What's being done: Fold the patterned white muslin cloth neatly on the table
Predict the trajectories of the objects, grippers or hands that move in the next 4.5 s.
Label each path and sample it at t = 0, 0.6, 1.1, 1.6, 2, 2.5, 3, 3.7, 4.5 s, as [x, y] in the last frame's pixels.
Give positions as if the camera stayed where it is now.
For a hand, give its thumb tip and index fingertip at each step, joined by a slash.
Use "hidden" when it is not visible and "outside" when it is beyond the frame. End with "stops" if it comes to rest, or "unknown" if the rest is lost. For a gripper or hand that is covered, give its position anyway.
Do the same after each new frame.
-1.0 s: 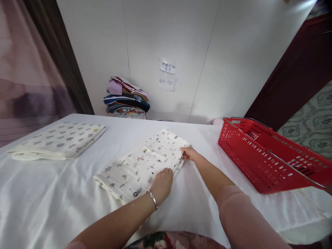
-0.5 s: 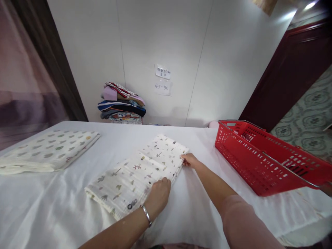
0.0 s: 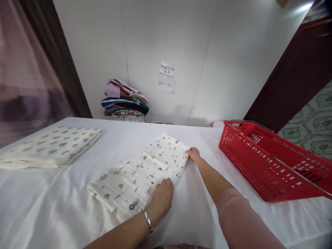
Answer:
white patterned muslin cloth: [143, 173] [154, 176] [151, 174] [153, 168] [153, 165] [153, 167] [151, 168] stops
left hand: [166, 194]/[171, 190] [128, 165]/[124, 162] [125, 163]/[120, 163] [128, 164]/[122, 167] [117, 176]/[116, 173] [111, 179]/[108, 175] [154, 207]/[159, 198] [167, 203]/[169, 200] [165, 204]/[169, 198]
right hand: [187, 151]/[188, 153] [187, 152]/[190, 150] [187, 147]/[188, 144] [181, 145]/[184, 138] [175, 185]/[171, 178] [180, 206]/[174, 197] [176, 203]/[179, 189] [172, 202]/[176, 189] [171, 203]/[173, 185]

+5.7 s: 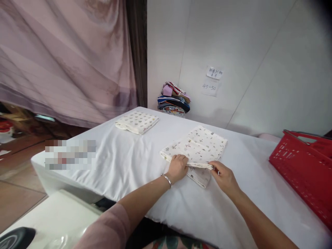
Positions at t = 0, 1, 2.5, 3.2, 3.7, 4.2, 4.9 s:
white patterned muslin cloth: [198, 151] [196, 150] [196, 151] [195, 150] [192, 150] [186, 152] [185, 153]
left hand: [186, 166]/[188, 163] [168, 148]/[167, 150] [163, 149]/[160, 151] [161, 151]/[163, 150] [156, 146]/[159, 143] [154, 148]/[152, 143] [158, 148]/[154, 144]
right hand: [212, 170]/[208, 165] [211, 159]/[210, 156] [205, 179]/[198, 176] [207, 188]/[198, 179] [199, 187]/[191, 179] [179, 188]/[177, 183] [212, 149]/[208, 147]

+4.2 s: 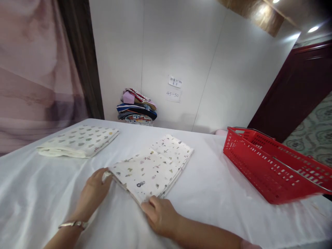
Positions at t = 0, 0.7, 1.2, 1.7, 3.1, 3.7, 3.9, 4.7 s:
white patterned muslin cloth: [154, 167] [154, 168] [156, 165] [155, 175] [157, 171] stops
left hand: [112, 174]/[110, 168] [117, 173]/[112, 168] [114, 167]/[111, 165] unknown
right hand: [149, 216]/[146, 211] [181, 157]/[178, 155] [185, 150]/[188, 148] [201, 176]/[203, 178] [168, 155]/[168, 150] [155, 160]/[154, 154] [175, 156]/[176, 150] [187, 169]/[187, 161]

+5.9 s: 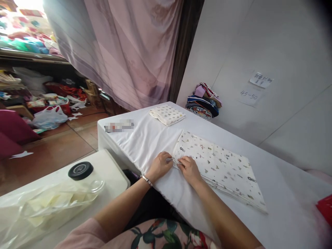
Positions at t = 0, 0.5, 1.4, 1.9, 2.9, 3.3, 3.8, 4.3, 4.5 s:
white patterned muslin cloth: [217, 167] [217, 165] [217, 166] [214, 164] [215, 166] [214, 163] [212, 161] [209, 158] [209, 158]
left hand: [171, 161]/[173, 159] [172, 162]/[172, 161] [173, 158]/[172, 160] [174, 158]/[173, 158] [172, 158]/[172, 155] [171, 159]/[171, 156] [172, 160]/[172, 157] [172, 161]/[172, 159] [175, 150]/[172, 152]
right hand: [178, 163]/[177, 161] [182, 162]/[178, 162] [183, 167]/[179, 164] [241, 194]/[239, 190] [207, 164]/[204, 161] [187, 153]/[190, 147] [181, 146]/[184, 141] [189, 144]/[192, 141] [189, 145]/[191, 141]

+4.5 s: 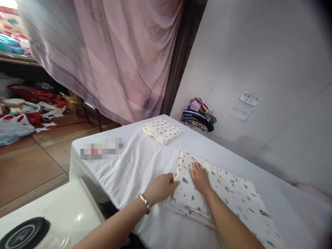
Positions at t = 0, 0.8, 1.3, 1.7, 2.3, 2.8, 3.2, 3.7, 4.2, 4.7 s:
white patterned muslin cloth: [222, 194] [218, 194] [218, 194] [218, 193] [217, 193] [218, 193] [216, 192] [216, 192] [221, 194] [223, 199]
left hand: [178, 182]/[173, 184] [182, 159]/[180, 161] [186, 159]/[181, 162] [184, 161]/[181, 162] [182, 159]/[180, 160] [183, 152]/[181, 156] [181, 153]/[180, 155] [181, 156]/[180, 156] [179, 174]/[179, 170] [175, 180]/[175, 178]
right hand: [191, 170]/[192, 163] [191, 170]/[193, 164] [192, 170]/[193, 164] [191, 170]/[193, 164] [192, 168]/[194, 163] [195, 166]/[196, 160] [197, 165]/[200, 160] [186, 180]/[187, 170] [178, 202]/[180, 187] [176, 212]/[177, 192]

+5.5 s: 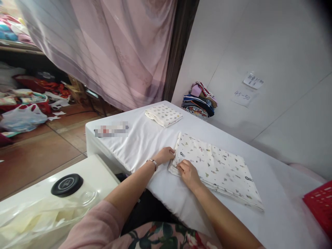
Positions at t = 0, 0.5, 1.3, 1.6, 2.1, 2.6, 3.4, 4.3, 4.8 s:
white patterned muslin cloth: [214, 167] [214, 167] [215, 169] [216, 170] [216, 170] [213, 165] [210, 160] stops
left hand: [173, 158]/[174, 154] [173, 157]/[174, 154] [174, 157]/[174, 154] [174, 156]/[174, 154] [175, 151]/[174, 154] [179, 149]/[175, 146] [188, 160]/[187, 151] [190, 151]/[187, 142] [191, 151]/[187, 142]
right hand: [178, 167]/[176, 169] [174, 170]/[175, 168] [176, 170]/[175, 171] [173, 170]/[174, 170] [173, 170]/[172, 168] [178, 175]/[174, 169] [203, 156]/[206, 148] [225, 155]/[228, 152] [234, 164]/[236, 160]

